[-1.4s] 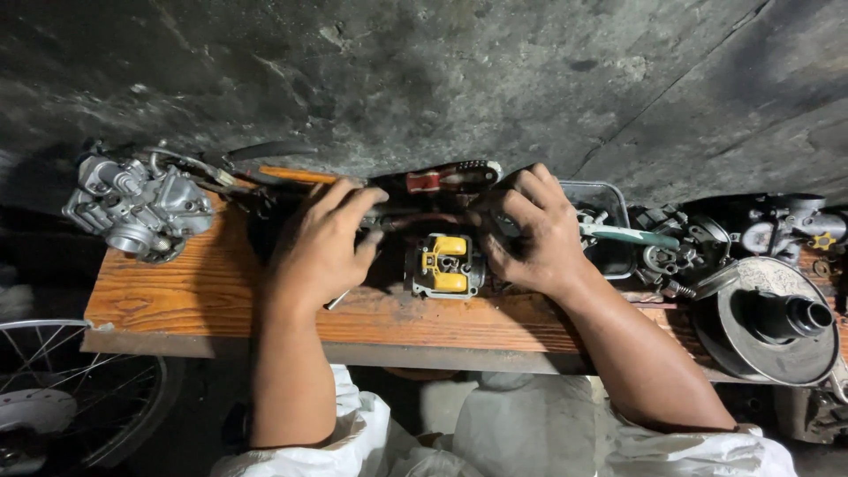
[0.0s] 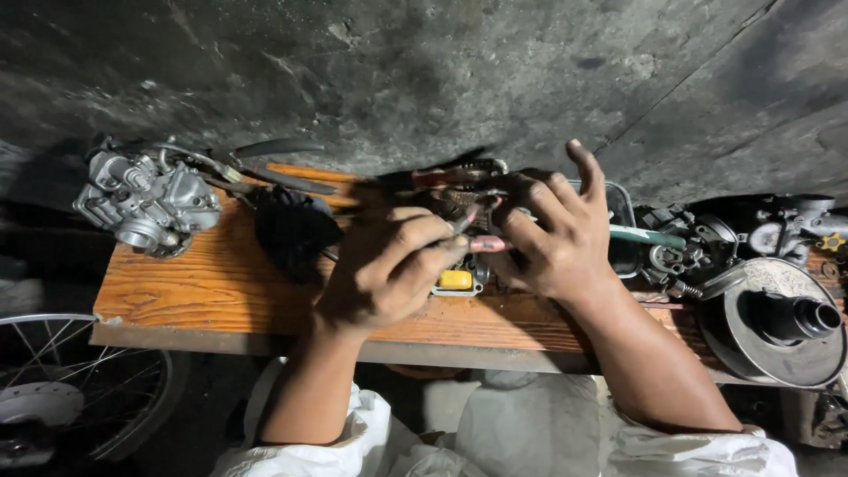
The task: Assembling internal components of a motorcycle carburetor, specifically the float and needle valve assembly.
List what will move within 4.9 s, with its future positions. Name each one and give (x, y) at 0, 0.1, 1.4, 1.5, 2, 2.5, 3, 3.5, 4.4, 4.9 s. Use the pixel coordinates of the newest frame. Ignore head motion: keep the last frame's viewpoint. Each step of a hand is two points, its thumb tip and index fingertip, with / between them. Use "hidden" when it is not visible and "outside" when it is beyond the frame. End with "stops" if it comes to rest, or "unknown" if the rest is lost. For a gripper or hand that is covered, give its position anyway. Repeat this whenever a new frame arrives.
red-handled pliers: (480, 231) (482, 236) (484, 154) (483, 156) (487, 179) (489, 197) (486, 207) (487, 208) (498, 219) (493, 216)
left hand: (456, 247)/(460, 245) (463, 249)/(468, 250) (431, 222)/(433, 222) (443, 223)/(442, 218) (460, 234)/(441, 186) (464, 249)/(454, 213) (460, 247)/(451, 234) (460, 251)/(454, 232) (425, 288)/(442, 227) (425, 296)/(442, 206)
right hand: (486, 225)/(507, 218) (488, 231)/(504, 217) (579, 107)/(547, 115) (589, 77)/(568, 74) (568, 95)/(510, 94) (568, 167)/(509, 128) (552, 171)/(489, 173) (562, 163)/(476, 118) (548, 158)/(510, 185) (535, 151)/(512, 182)

